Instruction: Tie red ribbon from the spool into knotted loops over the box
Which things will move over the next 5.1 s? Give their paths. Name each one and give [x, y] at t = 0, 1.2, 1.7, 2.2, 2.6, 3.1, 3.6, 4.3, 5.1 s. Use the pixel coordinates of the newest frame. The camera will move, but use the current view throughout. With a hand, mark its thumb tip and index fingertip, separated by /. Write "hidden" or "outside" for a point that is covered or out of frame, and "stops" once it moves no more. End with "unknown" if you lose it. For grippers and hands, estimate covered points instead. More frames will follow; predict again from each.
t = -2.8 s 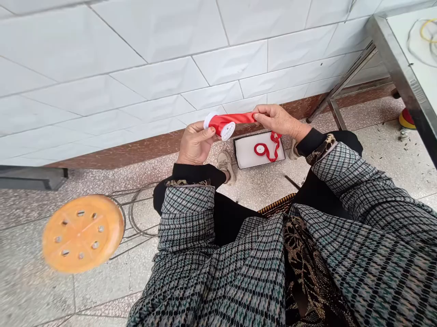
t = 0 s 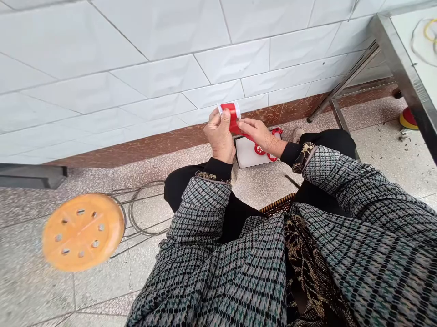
white spool wound with red ribbon: [229, 114] [218, 111] [234, 119] [240, 121] [251, 125] [263, 144] [241, 120] [228, 116] [234, 115]
length of red ribbon: hidden [246, 123] [258, 116] [262, 114] [267, 109] [263, 124] [260, 134] [241, 134] [253, 126]
left hand: [229, 108]/[236, 108] [221, 111]/[222, 111] [245, 126]/[238, 123] [251, 131]/[241, 127] [258, 136]/[248, 136] [266, 157]/[263, 151] [241, 124]/[248, 126] [226, 114]/[233, 115] [238, 117]/[239, 123]

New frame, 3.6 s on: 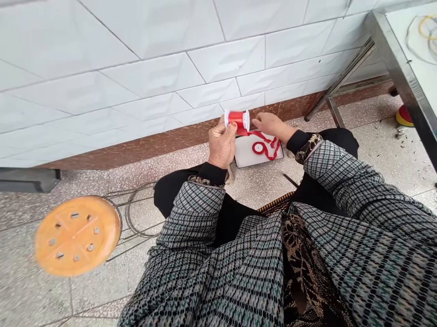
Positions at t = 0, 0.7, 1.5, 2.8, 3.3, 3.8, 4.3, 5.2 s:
white spool wound with red ribbon: [236, 120] [223, 116] [229, 115] [243, 129] [238, 125] [234, 135] [231, 135] [227, 140]
length of red ribbon: [257, 134] [237, 133] [249, 125] [265, 126] [252, 126] [251, 127] [247, 138] [246, 126]
left hand: [236, 124]/[244, 126] [221, 113]/[228, 115] [233, 116]/[235, 122] [242, 129]/[242, 132] [239, 123]/[239, 127] [235, 134]/[232, 135] [228, 129]/[225, 135] [227, 136]/[224, 139]
right hand: [252, 117]/[253, 122] [232, 134]/[235, 138] [234, 111]/[241, 122] [258, 100]/[257, 100] [247, 135]/[241, 120] [250, 123]/[249, 120] [250, 139]/[248, 132] [251, 126]/[250, 125]

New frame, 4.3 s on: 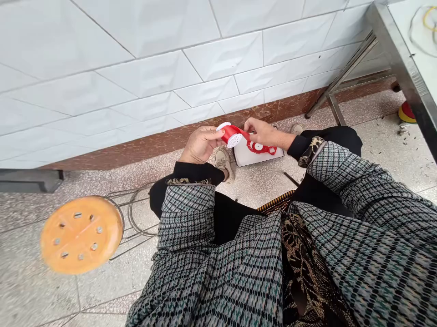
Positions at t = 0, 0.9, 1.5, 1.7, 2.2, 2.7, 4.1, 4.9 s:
white spool wound with red ribbon: [229, 134] [225, 140] [231, 141] [232, 138] [240, 131] [241, 125] [212, 107] [214, 111]
length of red ribbon: [247, 137] [245, 125] [245, 127] [246, 122] [253, 122] hidden [233, 126] [236, 119]
left hand: [227, 128]/[224, 134] [225, 135]/[223, 138] [231, 139]/[229, 141] [236, 138]/[235, 140] [239, 135]/[243, 134] [242, 120]/[244, 129] [217, 103]/[221, 106] [219, 112]/[220, 113]
right hand: [249, 137]/[247, 131] [250, 125]/[248, 124] [243, 120]/[250, 123] [246, 112]/[256, 120] [249, 115]/[258, 122] unknown

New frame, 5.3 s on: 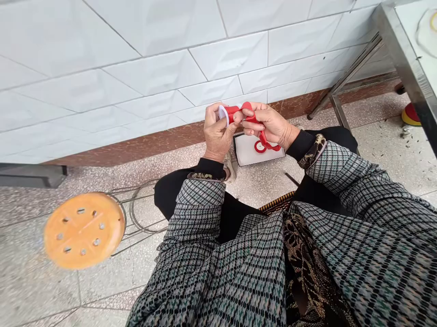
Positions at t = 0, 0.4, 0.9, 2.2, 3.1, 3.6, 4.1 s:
white spool wound with red ribbon: [230, 114] [229, 115] [238, 124] [233, 133] [239, 124] [239, 118] [231, 112]
length of red ribbon: [251, 115] [252, 117] [260, 110] [242, 124] [254, 138] [247, 138] [244, 134]
left hand: [237, 122]/[237, 120] [243, 121]/[234, 119] [245, 131]/[237, 132] [230, 126]/[230, 132] [232, 119]/[241, 125] [232, 116]/[245, 120] [238, 118]/[235, 114]
right hand: [237, 115]/[250, 114] [239, 113]/[251, 113] [252, 108]/[253, 104] [246, 128]/[235, 119] [240, 124]/[243, 130] [238, 127]/[242, 137] [234, 129]/[237, 137]

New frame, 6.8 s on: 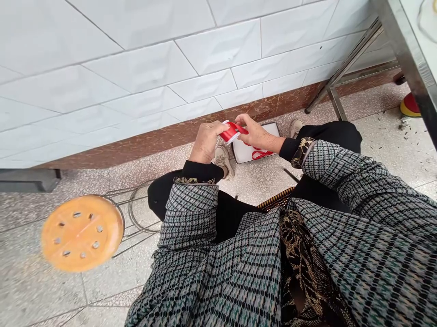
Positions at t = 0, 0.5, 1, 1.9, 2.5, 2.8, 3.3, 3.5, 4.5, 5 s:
white spool wound with red ribbon: [229, 132] [232, 130] [234, 129] [237, 128] [238, 128] [228, 118] [210, 106] [178, 108] [207, 110] [204, 110]
length of red ribbon: [242, 130] [239, 120] [241, 123] [246, 120] [247, 122] [244, 135] [235, 120] [222, 119] [226, 129] [226, 132]
left hand: [229, 126]/[222, 134] [234, 124]/[231, 136] [231, 120]/[238, 130] [231, 121]/[238, 131] [228, 120]/[243, 129] [217, 109]/[235, 114] [185, 100]/[210, 103] [143, 106]/[188, 106] [176, 110]/[211, 114] [191, 107]/[208, 116]
right hand: [240, 136]/[233, 124] [234, 117]/[243, 123] [233, 122]/[249, 129] [248, 118]/[255, 120] [231, 124]/[249, 130] [242, 117]/[243, 120] [237, 127]/[236, 124] [236, 121]/[233, 117] [230, 123]/[226, 115] [228, 137]/[225, 139]

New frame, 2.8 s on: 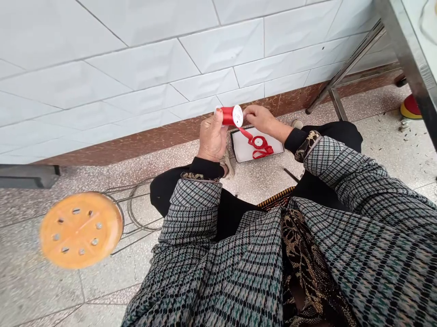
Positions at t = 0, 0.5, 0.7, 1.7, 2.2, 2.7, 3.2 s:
white spool wound with red ribbon: [230, 116] [212, 105] [181, 106] [209, 108] [206, 108] [214, 106] [225, 110]
length of red ribbon: [246, 134] [236, 119] [224, 118] [227, 127] [228, 131] [235, 121] [244, 122]
left hand: [219, 107]/[237, 113] [188, 98]/[213, 102] [146, 103]/[190, 105] [179, 108]/[213, 113] [194, 106]/[210, 114] [215, 109]/[218, 116] [234, 119]/[229, 113]
right hand: [244, 116]/[244, 119] [238, 126]/[237, 123] [238, 120]/[234, 116] [232, 122]/[228, 113] [230, 136]/[227, 138] [233, 128]/[230, 127] [236, 119]/[237, 117]

